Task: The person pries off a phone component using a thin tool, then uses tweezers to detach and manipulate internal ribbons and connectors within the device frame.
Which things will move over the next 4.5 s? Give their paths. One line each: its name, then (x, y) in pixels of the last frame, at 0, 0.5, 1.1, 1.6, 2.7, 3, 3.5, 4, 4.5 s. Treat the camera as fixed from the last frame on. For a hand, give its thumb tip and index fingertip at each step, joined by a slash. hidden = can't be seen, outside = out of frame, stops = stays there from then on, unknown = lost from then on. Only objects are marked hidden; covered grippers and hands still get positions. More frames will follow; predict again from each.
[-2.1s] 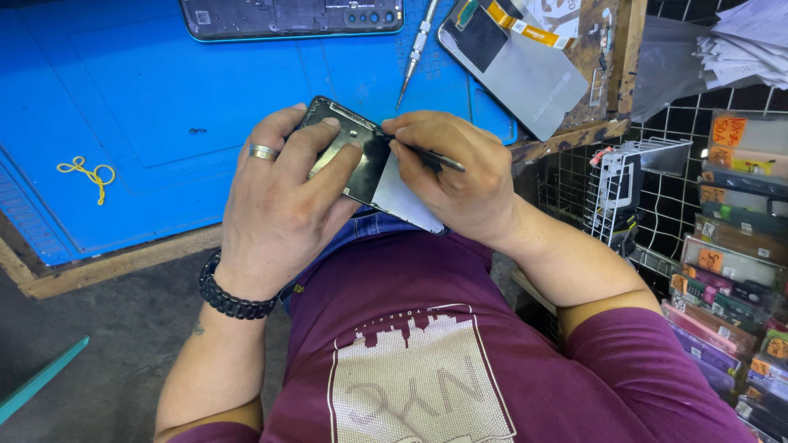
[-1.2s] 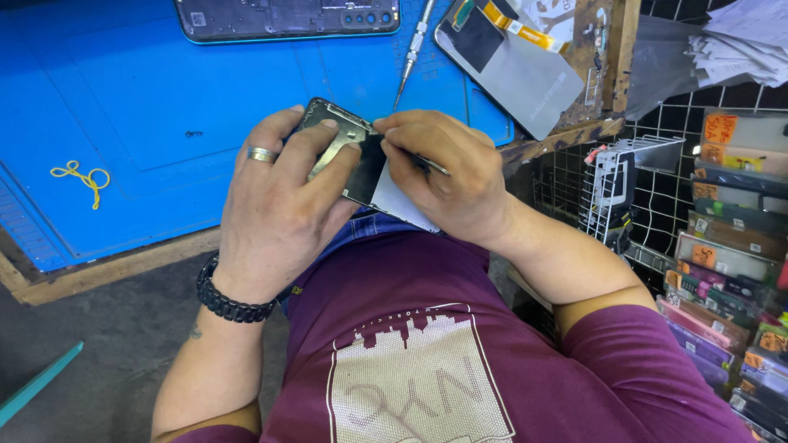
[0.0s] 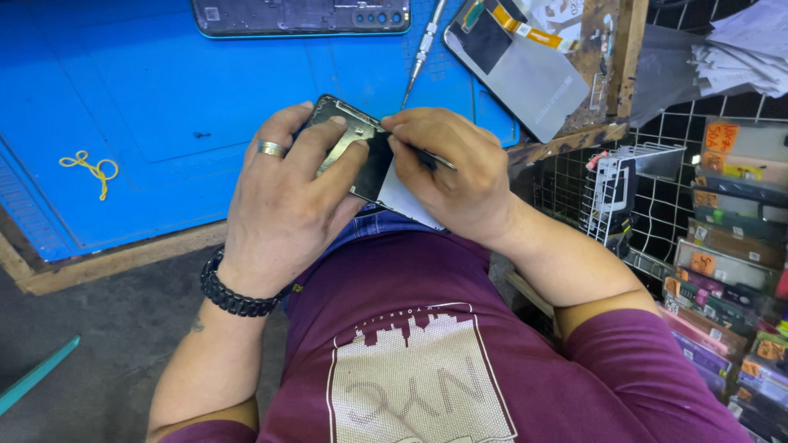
black and grey phone frame: (376, 166) (374, 167) (375, 168) (374, 168) (377, 166) (384, 166) (381, 162) (360, 159) (360, 159)
black curved tweezers: (424, 151) (409, 143) (390, 132) (399, 131) (443, 127) (464, 103) (464, 104) (426, 169) (470, 100)
left hand: (364, 193)/(361, 142) (365, 194)/(361, 142) (365, 198)/(362, 148) (362, 192)/(361, 144) (364, 197)/(361, 145) (368, 204)/(363, 147) (379, 212)/(351, 144) (369, 198)/(363, 185) (305, 174)/(275, 179)
right hand: (393, 137)/(401, 130) (383, 134)/(387, 127) (367, 126)/(371, 115) (372, 124)/(377, 113) (414, 123)/(420, 110) (432, 108)/(445, 86) (437, 117)/(447, 92) (405, 189)/(404, 163) (458, 105)/(464, 80)

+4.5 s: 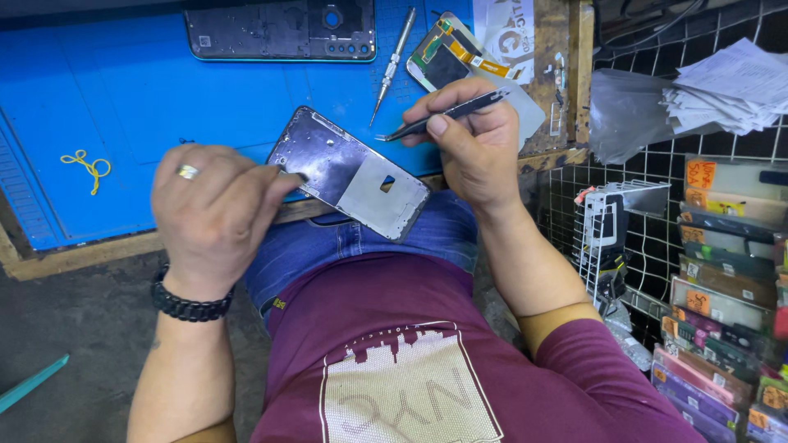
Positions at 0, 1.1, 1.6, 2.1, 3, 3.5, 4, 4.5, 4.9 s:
black and grey phone frame: (350, 174) (350, 174) (333, 165) (333, 162) (336, 161) (342, 159) stops
black curved tweezers: (443, 116) (422, 112) (332, 143) (328, 146) (330, 145) (322, 166) (317, 156) stops
left hand: (298, 177)/(270, 179) (126, 210)/(90, 191) (302, 191)/(248, 128) (301, 188)/(246, 124) (303, 187)/(259, 135) (303, 185)/(260, 134) (303, 185)/(257, 135) (303, 184)/(259, 136) (301, 182)/(264, 148)
right hand: (434, 120)/(438, 99) (405, 121)/(411, 101) (316, 157)/(310, 138) (314, 150)/(308, 130) (315, 149)/(310, 131) (305, 167)/(301, 154) (306, 164)/(297, 149) (304, 164)/(299, 150) (304, 157)/(298, 143)

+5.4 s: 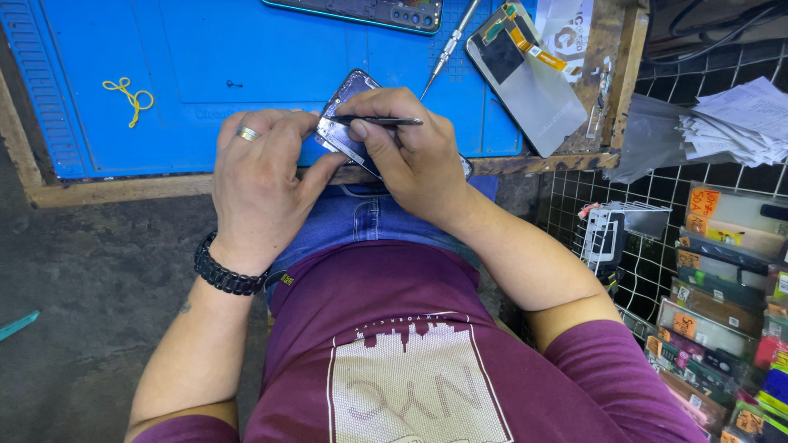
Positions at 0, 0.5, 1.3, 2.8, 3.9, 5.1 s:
black curved tweezers: (374, 121) (378, 114) (381, 113) (378, 123) (375, 122) (401, 102)
right hand: (358, 124)/(355, 105) (363, 118)/(360, 99) (365, 115)/(363, 99) (361, 127)/(356, 110) (357, 130)/(353, 117) (374, 115)/(381, 102)

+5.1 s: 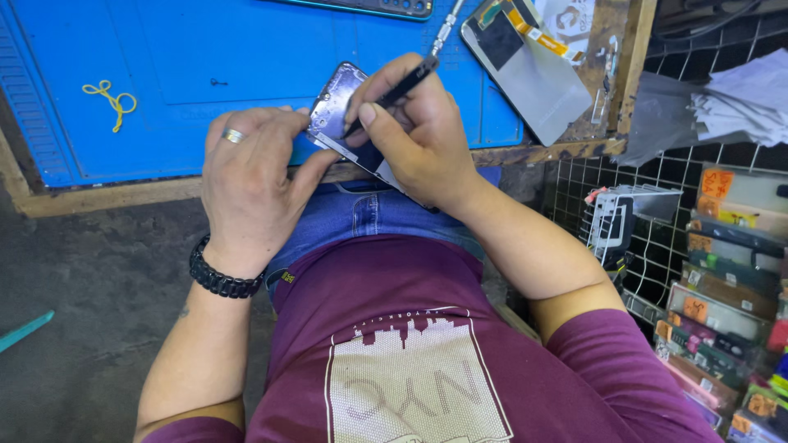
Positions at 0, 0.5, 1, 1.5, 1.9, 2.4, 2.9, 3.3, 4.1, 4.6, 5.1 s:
black and grey phone frame: (373, 135) (386, 133) (391, 129) (393, 115) (395, 116) (396, 120) (362, 100) (287, 136) (269, 128) (262, 119) (275, 118)
black curved tweezers: (392, 96) (556, 100) (550, 159) (543, 160) (520, 133) (469, 111) (474, 149) (366, 209) (369, 97) (382, 113) (357, 160)
phone motherboard: hidden hidden hidden hidden hidden hidden hidden (321, 100) (332, 107) (328, 95) (304, 121)
left hand: (335, 153)/(306, 125) (327, 153)/(316, 127) (326, 150)/(312, 129) (332, 146)/(311, 141) (333, 148)/(316, 144) (332, 146)/(315, 138) (325, 139)/(257, 101) (329, 157)/(200, 73) (298, 167)/(246, 82) (285, 156)/(241, 75) (252, 140)/(281, 67)
right hand: (364, 110)/(370, 97) (547, 102)/(558, 81) (533, 161)/(548, 150) (526, 160)/(541, 143) (509, 130)/(506, 116) (457, 122)/(461, 100) (447, 145)/(449, 133) (341, 209)/(345, 180) (347, 101)/(354, 82) (358, 118)/(370, 105) (330, 173)/(325, 157)

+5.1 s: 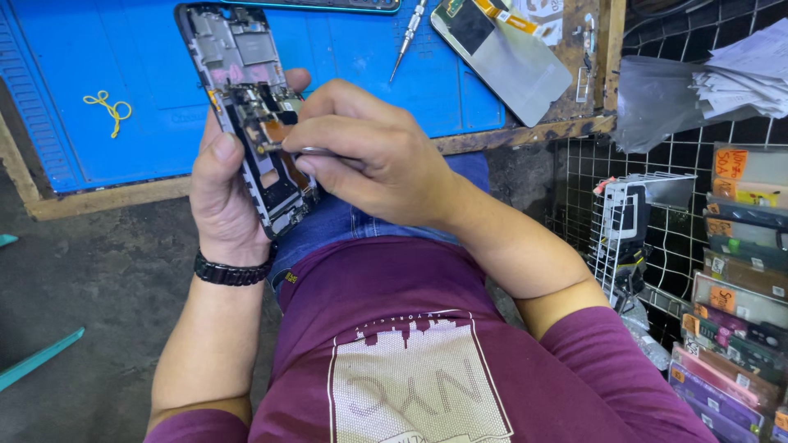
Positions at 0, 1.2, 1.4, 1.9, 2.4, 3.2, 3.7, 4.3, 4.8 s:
black and grey phone frame: (250, 121) (266, 114) (270, 112) (278, 107) (290, 105) (310, 106) (330, 103) (283, 18) (299, 17)
black curved tweezers: (326, 154) (361, 102) (357, 104) (355, 107) (403, 48) (386, 25) (395, 5) outside outside
phone motherboard: (265, 117) (293, 100) (300, 102) (301, 135) (322, 66) (311, 48) (332, 35) outside outside
left hand: (223, 140)/(257, 74) (242, 140)/(277, 64) (242, 133)/(274, 81) (232, 127)/(282, 82) (235, 114)/(297, 80) (252, 117)/(315, 72) (287, 111)/(318, 49) outside outside
right hand: (302, 168)/(294, 152) (330, 130)/(323, 81) (323, 130)/(321, 86) (320, 149)/(328, 99) (363, 70)/(374, 47) (351, 45)/(358, 20) (361, 26)/outside outside outside

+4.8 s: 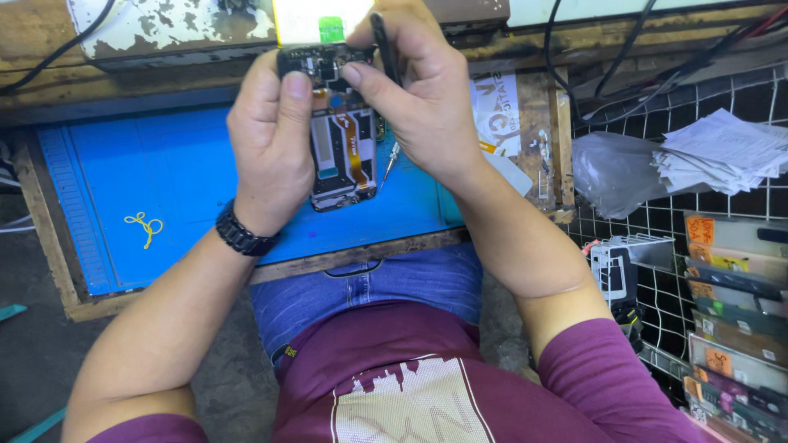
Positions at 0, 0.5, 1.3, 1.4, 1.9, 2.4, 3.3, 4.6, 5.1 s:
black and grey phone frame: (334, 128) (342, 128) (346, 127) (348, 129) (358, 136) (339, 117) (344, 114) (341, 115) (339, 109)
black curved tweezers: (385, 52) (409, 50) (416, 54) (417, 65) (414, 76) (406, 82) (404, 67) stops
phone motherboard: (325, 76) (338, 84) (343, 95) (343, 96) (353, 105) (328, 76) (332, 71) (327, 71) (323, 62)
left hand: (300, 76)/(320, 67) (308, 85)/(333, 66) (339, 107)/(334, 83) (343, 106)/(341, 83) (355, 114)/(353, 94) (314, 87)/(320, 80) (326, 99)/(297, 35) (325, 96)/(293, 36) (322, 88)/(287, 27)
right hand: (350, 71)/(361, 52) (372, 76)/(376, 47) (379, 84)/(381, 67) (379, 80)/(377, 56) (373, 83)/(381, 87) (365, 88)/(365, 66) (365, 80)/(371, 70) (372, 92)/(363, 60) (371, 90)/(363, 55)

